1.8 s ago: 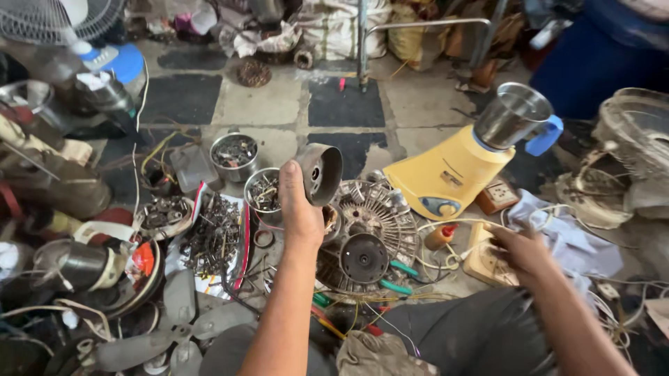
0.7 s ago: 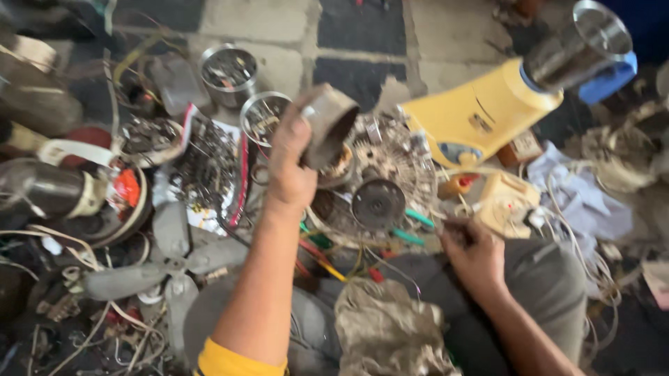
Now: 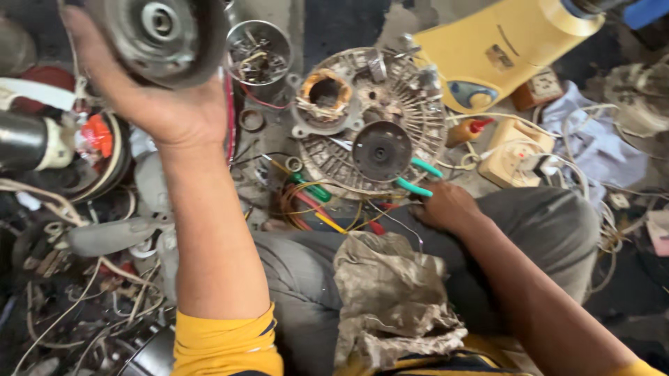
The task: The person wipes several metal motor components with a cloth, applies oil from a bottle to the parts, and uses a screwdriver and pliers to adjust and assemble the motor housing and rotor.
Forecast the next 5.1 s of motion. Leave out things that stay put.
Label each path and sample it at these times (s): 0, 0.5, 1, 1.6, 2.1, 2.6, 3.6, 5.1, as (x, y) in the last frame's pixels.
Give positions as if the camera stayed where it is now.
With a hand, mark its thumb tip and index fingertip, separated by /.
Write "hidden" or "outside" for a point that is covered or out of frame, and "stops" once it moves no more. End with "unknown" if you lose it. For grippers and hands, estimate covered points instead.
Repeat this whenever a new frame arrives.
cup-shaped metal motor housing: (162, 29) (43, 53) (196, 59) (205, 56) (186, 52) (210, 64) (182, 59) (209, 60)
yellow-handled screwdriver: hidden hidden hidden hidden (301, 184) (285, 107) (272, 121) (291, 117)
left hand: (74, 30)/outside outside (123, 55)/(149, 25) (156, 40)/outside (120, 39)/outside (156, 45)/outside (121, 56)/outside (157, 55)/outside
right hand: (412, 212)/(416, 196) (393, 252)/(381, 236) (263, 223)/(262, 219) (260, 234)/(257, 227) (272, 191)/(269, 191) (266, 102)/(273, 87) (255, 117)/(256, 119) (280, 120)/(277, 125)

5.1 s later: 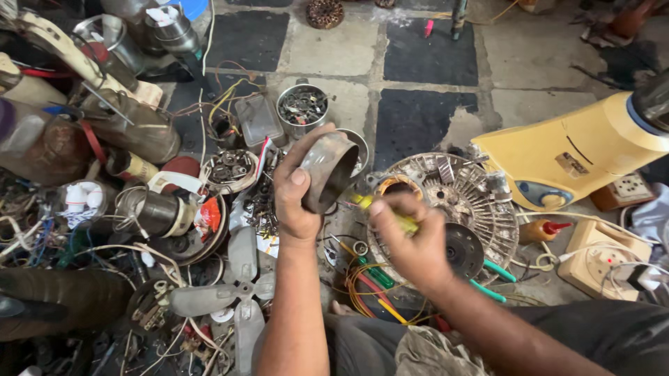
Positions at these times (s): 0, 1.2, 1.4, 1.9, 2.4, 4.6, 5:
cup-shaped metal motor housing: (328, 172) (332, 176) (333, 177) (300, 138) (262, 134) (284, 145) (320, 155)
yellow-handled screwdriver: (380, 210) (382, 215) (396, 174) (469, 182) (435, 168) (396, 320) (396, 320)
dirty beige cloth: (437, 353) (437, 353) (437, 353) (437, 353) (437, 353) hidden (481, 326)
left hand: (299, 174)/(328, 129) (302, 171)/(329, 132) (317, 174)/(325, 136) (322, 145)/(293, 117) (243, 128)/(261, 115) (234, 141)/(273, 107) (283, 149)/(320, 102)
right hand: (372, 213)/(368, 216) (361, 206)/(356, 198) (370, 192)/(367, 187) (474, 176)/(462, 175) (449, 182)/(439, 166) unknown

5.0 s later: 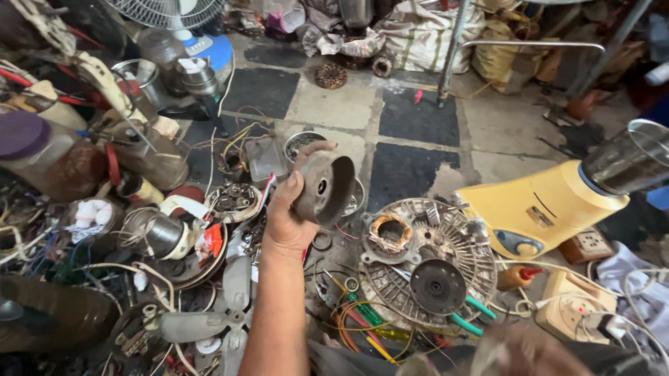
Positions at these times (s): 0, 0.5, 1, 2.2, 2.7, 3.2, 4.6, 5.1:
cup-shaped metal motor housing: (324, 188) (363, 201) (361, 200) (364, 192) (370, 188) (364, 188) stops
dirty beige cloth: (460, 363) (388, 275) (374, 271) (372, 339) stops
oil bottle with red nozzle: (515, 277) (515, 277) (515, 277) (530, 281) (462, 210) (402, 204) (390, 212) (387, 210)
left hand: (296, 179)/(326, 145) (353, 180)/(378, 163) (348, 188)/(370, 160) (327, 166)/(362, 167) (342, 167)/(360, 161) (333, 167)/(358, 161) (323, 165)/(362, 165) (323, 166)/(366, 167)
right hand: (536, 316)/(517, 304) (393, 249)/(391, 210) (391, 234)/(379, 193) (511, 274)/(534, 278) (465, 231)/(483, 194) (414, 225)/(416, 184) (406, 231)/(412, 190) (407, 228)/(414, 188)

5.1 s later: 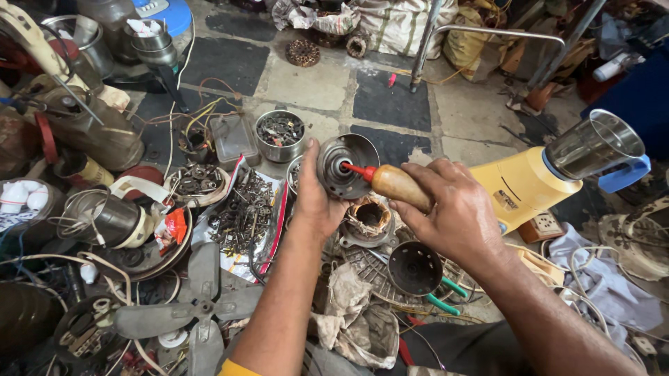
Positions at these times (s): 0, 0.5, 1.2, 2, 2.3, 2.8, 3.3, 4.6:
cup-shaped metal motor housing: (347, 166) (348, 166) (352, 167) (353, 156) (345, 148) (320, 153) (315, 152) (342, 155)
oil bottle with red nozzle: (395, 184) (393, 187) (418, 199) (471, 230) (458, 231) stops
ribbed rotor with shaft: (415, 196) (415, 196) (415, 196) (415, 196) (415, 196) (415, 196) (415, 196) (380, 149)
left hand: (309, 141)/(354, 144) (311, 139)/(354, 142) (339, 146)/(341, 139) (380, 183)/(344, 143) (365, 165)/(326, 141) (279, 138)/(304, 126) (274, 139)/(305, 127) (311, 144)/(334, 132)
right hand: (398, 206)/(407, 166) (398, 206)/(409, 167) (414, 209)/(425, 178) (447, 249)/(463, 229) (480, 249)/(487, 223) (427, 199)/(416, 175) (416, 204)/(412, 181) (381, 165)/(393, 135)

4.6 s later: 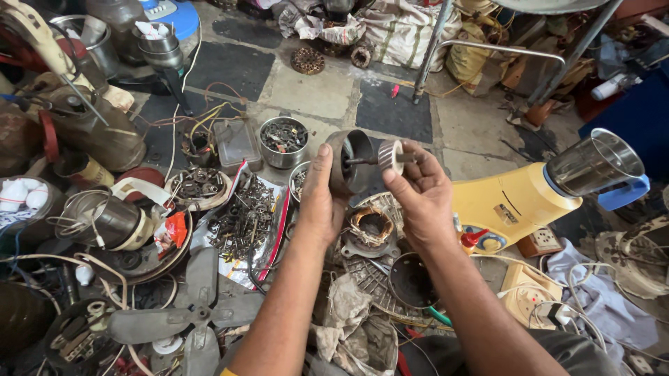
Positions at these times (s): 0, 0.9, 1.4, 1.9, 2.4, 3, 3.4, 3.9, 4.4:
cup-shaped metal motor housing: (349, 163) (353, 162) (360, 170) (365, 177) (373, 178) (394, 198) (404, 193) (398, 188) (386, 179)
ribbed rotor with shaft: (390, 159) (382, 188) (379, 189) (379, 195) (388, 193) (422, 211) (419, 208) (414, 203) (404, 190)
left hand: (320, 150)/(342, 139) (349, 171)/(346, 151) (360, 181)/(358, 153) (370, 191)/(365, 157) (378, 193)/(369, 155) (387, 224)/(383, 171) (399, 228)/(393, 157) (398, 201)/(398, 167) (382, 184)/(386, 159)
right hand: (388, 174)/(401, 144) (387, 184)/(379, 191) (390, 183)/(380, 188) (387, 188)/(382, 188) (386, 202)/(397, 184) (414, 221)/(416, 191) (438, 204)/(412, 196) (428, 183)/(394, 201) (398, 204)/(399, 191)

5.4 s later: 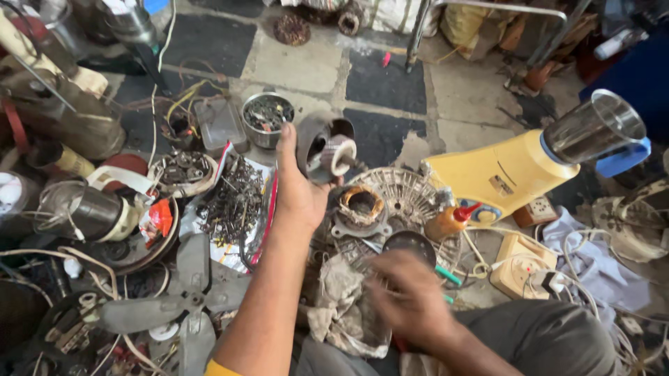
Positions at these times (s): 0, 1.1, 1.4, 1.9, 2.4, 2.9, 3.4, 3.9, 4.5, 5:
cup-shaped metal motor housing: (324, 147) (347, 156) (346, 157) (348, 157) (349, 157) (351, 158) (351, 158) (337, 155) (345, 152) (350, 156)
oil bottle with red nozzle: (447, 222) (369, 125) (356, 123) (354, 124) (351, 123) (352, 124) (351, 124) (419, 193) (394, 208) (394, 208)
ribbed rotor with shaft: (339, 155) (361, 165) (361, 165) (363, 164) (363, 164) (364, 164) (364, 164) (355, 157) (361, 157) (367, 162)
left hand: (285, 131)/(319, 128) (307, 136)/(342, 135) (308, 136)/(344, 139) (308, 135)/(348, 141) (309, 134)/(349, 142) (310, 134)/(350, 145) (310, 135)/(346, 143) (302, 138)/(337, 141) (308, 136)/(341, 136) (319, 140)/(348, 139)
right hand: (382, 282)/(384, 262) (405, 122)/(385, 96) (396, 119)/(375, 98) (396, 116)/(375, 98) (396, 116)/(376, 98) (396, 115)/(377, 99) (395, 116)/(376, 97) (409, 204)/(434, 184) (439, 179)/(445, 157) (385, 176)/(392, 153)

